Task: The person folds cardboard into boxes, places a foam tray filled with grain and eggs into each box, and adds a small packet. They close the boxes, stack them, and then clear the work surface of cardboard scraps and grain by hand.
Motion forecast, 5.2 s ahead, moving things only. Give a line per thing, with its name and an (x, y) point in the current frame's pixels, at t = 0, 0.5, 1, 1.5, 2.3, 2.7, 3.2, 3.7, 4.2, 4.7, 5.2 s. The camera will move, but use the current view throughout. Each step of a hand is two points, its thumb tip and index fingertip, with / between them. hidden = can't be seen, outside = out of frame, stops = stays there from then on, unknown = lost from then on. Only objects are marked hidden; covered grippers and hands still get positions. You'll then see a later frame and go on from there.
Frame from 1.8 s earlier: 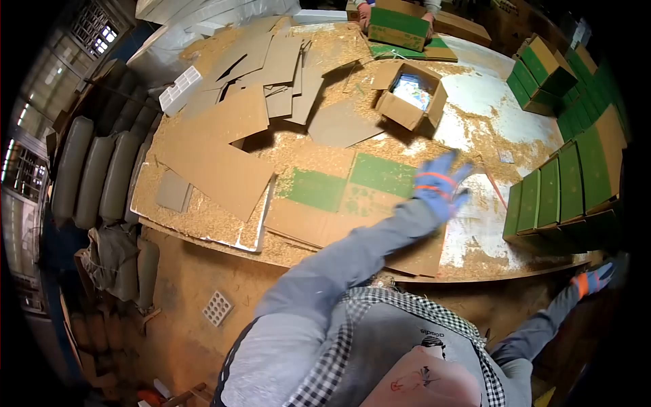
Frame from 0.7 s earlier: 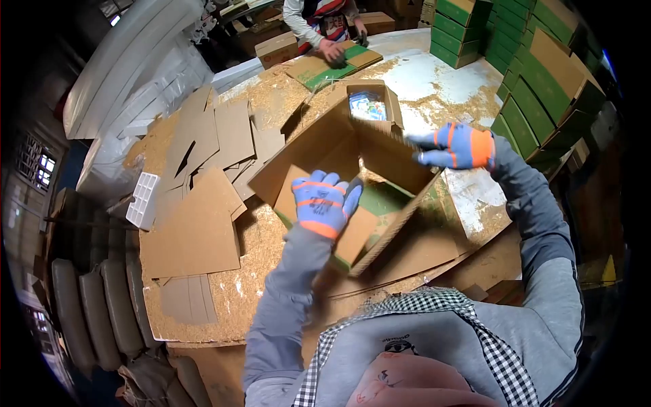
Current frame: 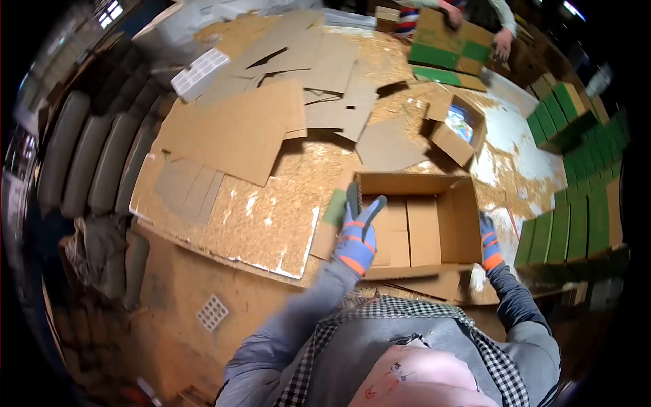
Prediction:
green and brown cardboard box: (415, 226) (397, 230) (423, 230) (404, 230) (399, 236) (399, 236) (399, 236) (588, 220) hidden hidden hidden
white foam tray of grain: (270, 224) (258, 223) (292, 106) (404, 220) (400, 227) (400, 227) hidden hidden hidden hidden hidden
small cardboard sheet: (390, 146) (390, 146) (390, 146) (390, 146) (400, 142) (436, 187) (406, 227) (590, 229) hidden hidden hidden
small colorful packet: hidden hidden hidden hidden (458, 114) (484, 106) (420, 244) (592, 240) hidden hidden hidden
stack of green boxes: (565, 234) (565, 234) (565, 234) (565, 234) (565, 234) (565, 234) (565, 234) (565, 234) (565, 234) (584, 247) (594, 254)
left hand: (373, 227)/(383, 201) (347, 237)/(352, 206) (365, 224)/(361, 202) (350, 200)/(347, 186) (395, 128)/(385, 105) (417, 213)/(437, 205) (326, 204)/(318, 185) (530, 224)/(536, 223) unknown
right hand: (474, 228)/(475, 210) (290, 204)/(275, 177) (381, 81)/(368, 51) (448, 227)/(454, 215) (463, 129)/(463, 119) (481, 114)/(482, 110) (442, 239)/(449, 200) (585, 287)/(594, 269) unknown

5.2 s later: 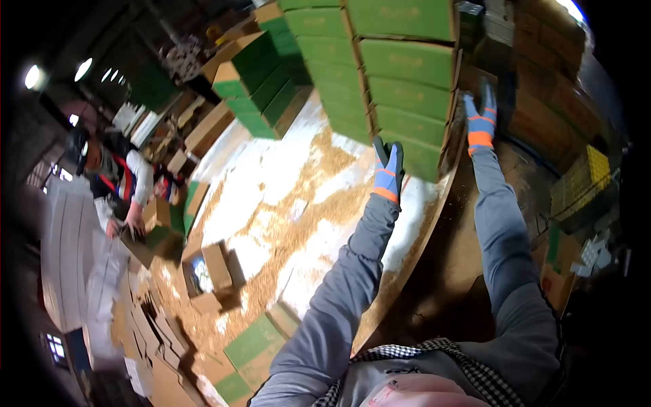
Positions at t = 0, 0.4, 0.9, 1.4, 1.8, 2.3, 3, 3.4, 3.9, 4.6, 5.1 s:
green and brown cardboard box: (249, 358) (249, 358) outside (163, 392) (161, 404) (195, 398) (177, 397) (175, 397) (191, 400) (212, 397) (216, 398)
white foam tray of grain: hidden hidden hidden hidden hidden hidden hidden (160, 349) (148, 365) outside (211, 397)
right hand: (471, 101)/(482, 87) (258, 373)/(239, 349) outside (172, 371)/(159, 345) (189, 403)/(192, 383) (252, 376)/(250, 365) (136, 329)/(134, 322) (158, 337)/(155, 324) (138, 346)/(135, 335) (202, 383)/(195, 381) (260, 343)/(275, 325)

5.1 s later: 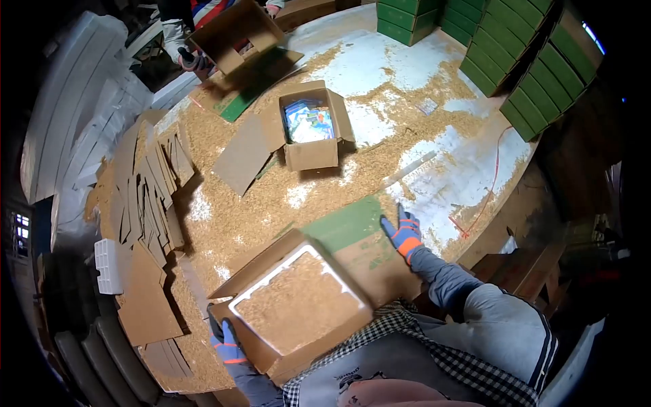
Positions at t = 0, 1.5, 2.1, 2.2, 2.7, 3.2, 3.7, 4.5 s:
green and brown cardboard box: (290, 305) (242, 334) (246, 303) (261, 307) (392, 201) stops
green and brown cardboard box: (361, 244) (361, 244) (361, 244) (361, 244) (361, 244) (310, 256) (291, 229) (288, 276)
white foam tray of grain: (298, 302) (178, 365) hidden hidden hidden hidden hidden hidden
small cardboard sheet: (244, 155) (249, 333) (250, 306) (262, 313) (411, 192) stops
small colorful packet: hidden (219, 306) (256, 319) (270, 321) (423, 178) stops
left hand: (225, 322)/(212, 310) (257, 366)/(264, 357) (221, 350)/(221, 339) (220, 336)/(227, 319) (322, 299)/(290, 279) (222, 355)/(205, 345) (285, 404)/(267, 389) (180, 363)/(182, 340)
right hand: (382, 222)/(401, 205) (199, 327)/(193, 322) (251, 246)/(246, 244) (324, 277)/(313, 261) (456, 134)/(454, 114) (275, 360)/(239, 346) (205, 314)/(185, 289) (268, 341)/(267, 308)

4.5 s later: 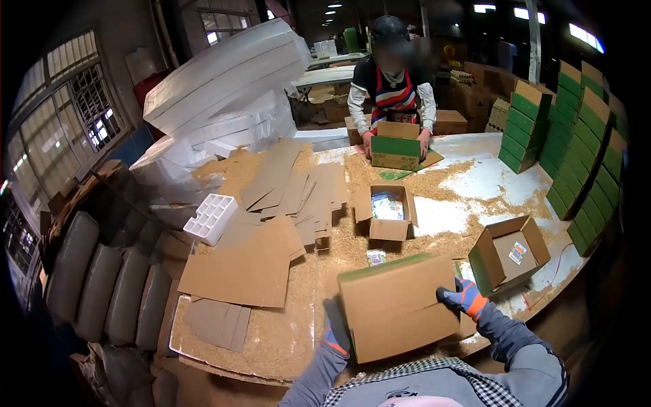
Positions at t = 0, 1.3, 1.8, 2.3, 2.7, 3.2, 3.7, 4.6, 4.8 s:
green and brown cardboard box: (399, 305) (397, 314) (393, 318) (390, 317) stops
white foam tray of grain: hidden (341, 246) (383, 321) (381, 321) (381, 321) (381, 321) (381, 321) hidden hidden
small cardboard sheet: hidden hidden hidden hidden hidden (234, 226) (236, 203) (385, 314) (385, 319)
tan cardboard sheets: hidden hidden (285, 234) (285, 234) (277, 231) (288, 230) (317, 211) (332, 209) (332, 209)
small colorful packet: (376, 257) (376, 257) (376, 257) (368, 251) (351, 254) (305, 232) (355, 206) hidden hidden
left hand: (339, 299)/(343, 285) (338, 320)/(322, 309) (323, 310)/(319, 299) (311, 267)/(297, 259) (293, 248)/(283, 233) (251, 230)/(242, 228) (202, 199)/(200, 193) (350, 308)/(358, 311) (358, 298)/(369, 298)
right hand: (439, 295)/(437, 278) (368, 222)/(361, 230) (383, 293)/(369, 288) (362, 256)/(360, 247) (351, 244)/(346, 242) (304, 227)/(298, 223) (355, 199)/(355, 193) (410, 306)/(400, 299) (401, 339)/(394, 324)

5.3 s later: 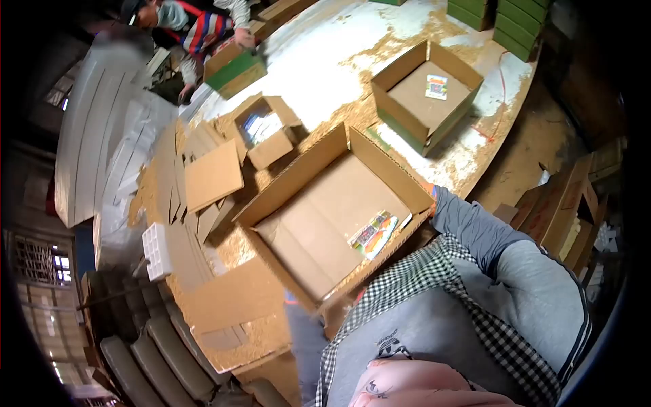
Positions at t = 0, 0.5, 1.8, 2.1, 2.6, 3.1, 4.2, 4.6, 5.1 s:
green and brown cardboard box: (334, 219) (423, 60) stops
green and brown cardboard box: (224, 245) (224, 245) (281, 224) (295, 224) (273, 221) (313, 227) (331, 231) (311, 246) (308, 249)
white foam tray of grain: hidden hidden (238, 322) (238, 322) (238, 322) (238, 322) (174, 290) (274, 263) (307, 257)
small cardboard sheet: (331, 226) (416, 61) hidden hidden hidden hidden hidden hidden hidden
small cardboard sheet: hidden hidden (251, 151) (251, 151) (251, 151) (251, 151) (251, 151) (251, 151) (279, 138)
small colorful packet: (373, 234) (453, 51) (415, 49) stops
left hand: (280, 273)/(295, 259) (403, 107)/(417, 101) (348, 287)/(328, 249) (295, 271)/(281, 272) (231, 219)/(205, 205) (226, 274)/(231, 250) (294, 257)/(287, 248) (253, 263)/(247, 255) (267, 268)/(254, 262)
right hand: (409, 179)/(393, 169) (484, 59)/(481, 54) (291, 201)/(273, 177) (314, 170)/(299, 137) (287, 228)/(287, 206) (383, 191)/(373, 176) (192, 239)/(175, 234) (301, 231)/(298, 190) (288, 137)/(292, 129)

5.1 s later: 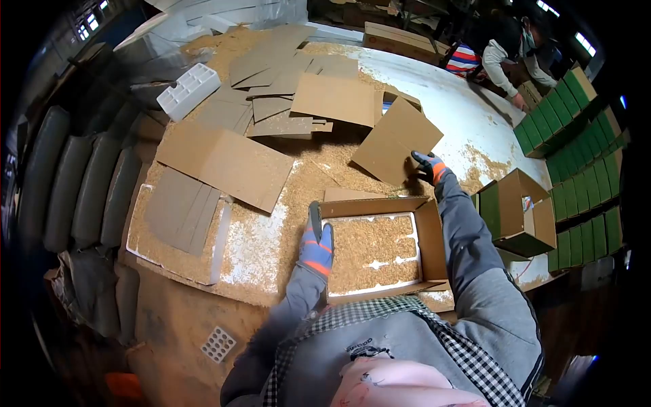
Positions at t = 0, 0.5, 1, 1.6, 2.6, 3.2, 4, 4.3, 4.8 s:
green and brown cardboard box: (378, 249) (383, 237) (383, 211) (375, 246) (553, 193) (537, 210) stops
green and brown cardboard box: (374, 225) (374, 225) (374, 225) (374, 225) (374, 225) (374, 225) (332, 252) (343, 227) (303, 198)
small cardboard sheet: (397, 142) (371, 249) (372, 258) (372, 258) (543, 189) (539, 209) hidden hidden hidden
small colorful packet: hidden hidden (391, 108) (374, 207) (547, 213) (543, 220) hidden hidden hidden
left hand: (326, 228)/(313, 210) (325, 215)/(316, 198) (330, 211)/(317, 189) (330, 216)/(322, 196) (523, 197)/(523, 198) (444, 229)/(434, 198) (236, 252)/(223, 231) (257, 298)/(260, 259) (295, 204)/(296, 192)
right hand: (416, 154)/(417, 151) (382, 285)/(361, 277) (393, 115)/(393, 109) (389, 214)/(396, 199) (568, 239)/(569, 229) (518, 270)/(517, 263) (286, 310)/(276, 282) (288, 214)/(284, 170) (330, 268)/(335, 225)

